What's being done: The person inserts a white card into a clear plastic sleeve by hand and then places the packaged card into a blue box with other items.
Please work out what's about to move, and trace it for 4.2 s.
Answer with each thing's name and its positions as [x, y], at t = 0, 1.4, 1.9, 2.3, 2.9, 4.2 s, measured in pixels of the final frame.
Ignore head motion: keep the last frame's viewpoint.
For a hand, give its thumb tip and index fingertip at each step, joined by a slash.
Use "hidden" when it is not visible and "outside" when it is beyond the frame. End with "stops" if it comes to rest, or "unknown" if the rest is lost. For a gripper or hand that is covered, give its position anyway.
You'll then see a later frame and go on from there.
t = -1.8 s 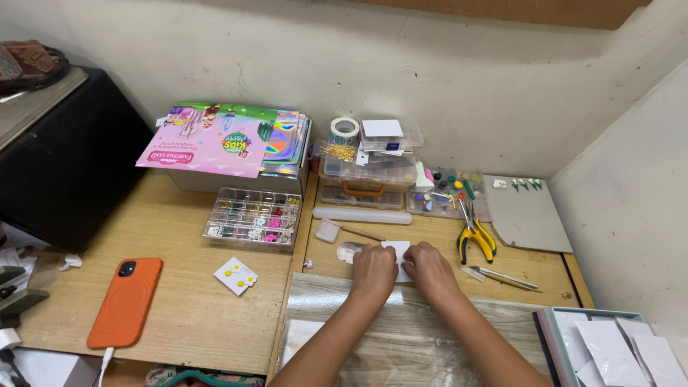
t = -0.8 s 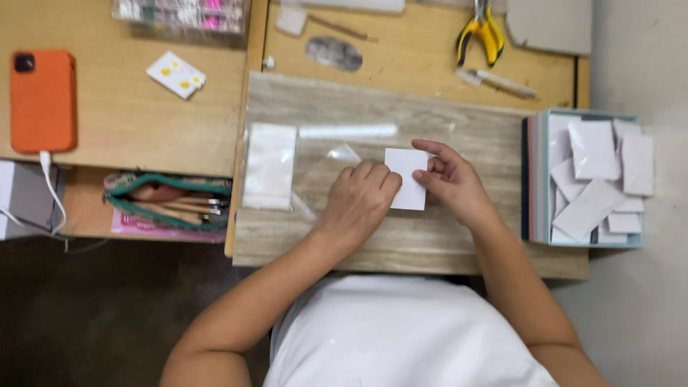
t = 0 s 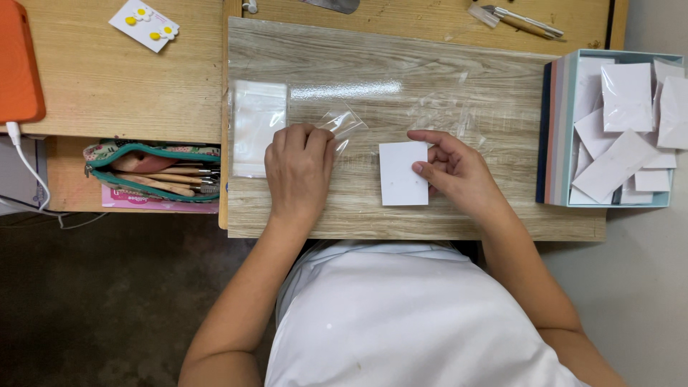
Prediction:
white card: [404, 173] [409, 176] [424, 179] [403, 192] [411, 178] [412, 164]
clear plastic sleeve: [335, 135] [342, 153] [345, 122] [363, 128] [363, 133] [364, 120]
left hand: [331, 143]/[328, 140] [319, 124]/[325, 117] [353, 121]/[341, 103] [369, 123]/[357, 103] [376, 133]/[368, 114] [369, 137]/[357, 132]
right hand: [415, 166]/[412, 135] [421, 164]/[414, 113] [429, 186]/[435, 122] [409, 198]/[420, 126] [416, 177]/[426, 117] [420, 163]/[436, 133]

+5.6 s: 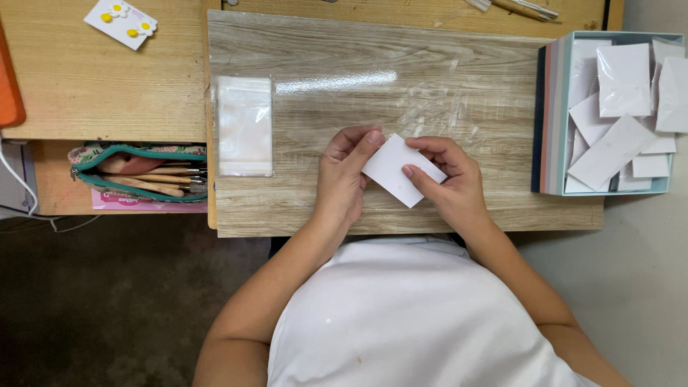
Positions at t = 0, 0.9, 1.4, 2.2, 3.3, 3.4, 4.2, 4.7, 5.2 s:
white card: [403, 170] [416, 163] [401, 151] [399, 154] [390, 154] [389, 154] [392, 142] [385, 163] [399, 168]
clear plastic sleeve: [363, 140] [364, 132] [363, 137] [358, 136] [359, 135] [359, 132] [367, 141] [346, 166] [361, 192]
left hand: [375, 134]/[373, 128] [380, 135]/[391, 130] [360, 130]/[367, 125] [368, 131]/[365, 125] [374, 136]/[372, 139] [377, 141]/[374, 146] [320, 128]/[376, 140] [383, 157]/[389, 154] [384, 168]/[373, 161]
right hand: [404, 166]/[411, 140] [421, 147]/[447, 113] [425, 160]/[424, 140] [418, 158]/[419, 148] [412, 157]/[413, 149] [412, 157]/[414, 149] [423, 149]/[427, 147] [414, 161]/[417, 155] [415, 164]/[417, 159]

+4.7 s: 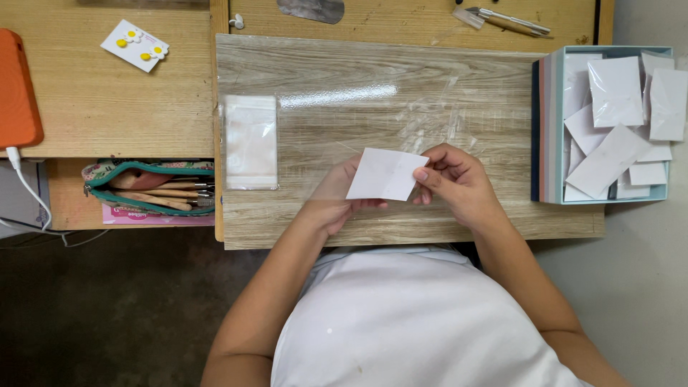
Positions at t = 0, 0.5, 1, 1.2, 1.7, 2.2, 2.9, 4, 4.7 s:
white card: [387, 174] [400, 179] [383, 191] [378, 191] [382, 182] [384, 185] [378, 177] [388, 154] [389, 157]
clear plastic sleeve: [349, 177] [364, 203] [345, 201] [346, 196] [353, 187] [357, 191] [357, 181] [378, 168] [383, 165]
left hand: [385, 168]/[390, 166] [386, 179]/[376, 172] [374, 168]/[402, 172] [373, 165]/[399, 173] [370, 160]/[391, 165] [382, 159]/[393, 166] [396, 178]/[403, 178] [392, 169]/[378, 153] [383, 167]/[377, 168]
right hand: [415, 172]/[418, 166] [416, 175]/[418, 170] [411, 181]/[413, 176] [410, 182]/[411, 178] [409, 181]/[410, 176] [412, 182]/[413, 176] [404, 179]/[412, 172] [404, 160]/[395, 142] [400, 169]/[395, 152]

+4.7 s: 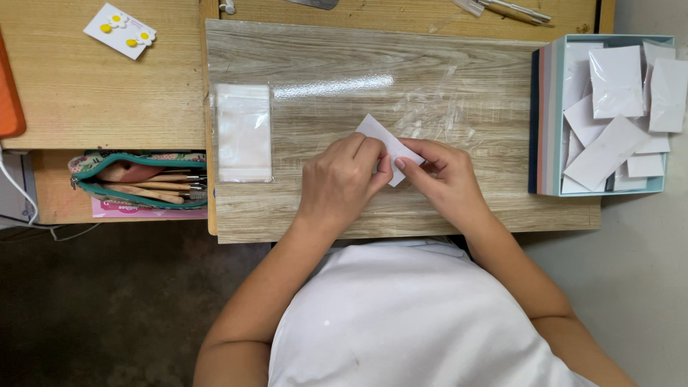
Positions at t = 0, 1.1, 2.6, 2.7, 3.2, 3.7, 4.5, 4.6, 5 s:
white card: [387, 151] [390, 150] [385, 159] [388, 159] [389, 162] [391, 158] [389, 169] [390, 169] [393, 166]
clear plastic sleeve: [382, 158] [384, 155] [376, 160] [381, 161] [384, 163] [388, 159] [389, 167] stops
left hand: [382, 160]/[375, 162] [389, 162]/[383, 166] [383, 180]/[387, 129] [390, 183]/[390, 129] [396, 180]/[398, 128] [387, 182]/[396, 125] [386, 148]/[386, 148] [388, 148]/[388, 147] [396, 188]/[400, 132]
right hand: [399, 162]/[394, 144] [401, 153]/[410, 153] [398, 166]/[412, 171] [398, 163]/[402, 162] [397, 165]/[427, 171] [402, 161]/[415, 171] [406, 161]/[412, 163] [405, 161]/[411, 162] [406, 156]/[416, 159]

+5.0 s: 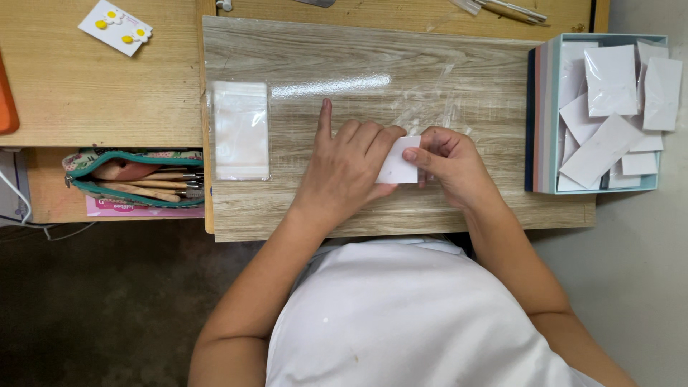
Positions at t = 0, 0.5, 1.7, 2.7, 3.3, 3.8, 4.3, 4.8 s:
white card: [392, 161] [392, 161] [381, 173] [382, 189] [359, 174] [346, 166] [354, 171] [360, 172]
clear plastic sleeve: [392, 161] [392, 161] [382, 170] [382, 183] [360, 167] [346, 159] [355, 164] [360, 166]
clear adhesive backing strip: hidden hidden hidden hidden [404, 124] [413, 140] [411, 138] [412, 144]
left hand: [395, 183]/[399, 127] [396, 177]/[404, 127] [388, 148]/[381, 123] [376, 157]/[381, 142] [346, 136]/[351, 120] [331, 128]/[333, 112] [341, 132]/[345, 116] [346, 135]/[350, 117]
right hand: [405, 151]/[415, 155] [396, 157]/[408, 164] [403, 153]/[404, 147] [384, 143]/[383, 143] [433, 113]/[432, 116] [420, 141]/[423, 131] [415, 130]/[427, 129] [424, 136]/[424, 139]

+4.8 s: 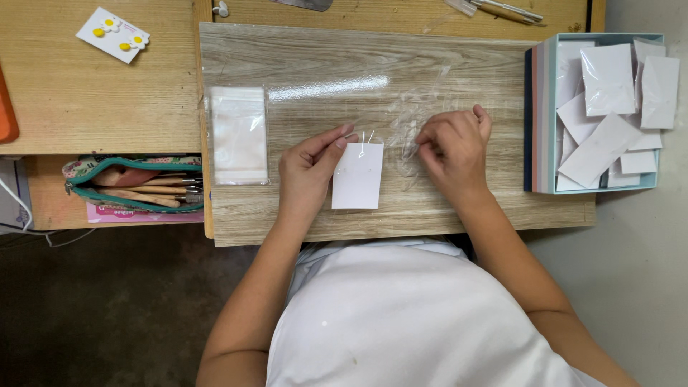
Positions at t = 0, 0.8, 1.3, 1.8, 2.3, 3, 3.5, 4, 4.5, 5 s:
right hand: [421, 138]/[422, 142] [407, 153]/[406, 128] [410, 172]/[409, 156] [410, 157]/[403, 146] [396, 169]/[405, 132] [406, 152]/[414, 140] [416, 140]/[416, 118] [427, 143]/[410, 118] [411, 146]/[412, 141] [433, 147]/[412, 147]

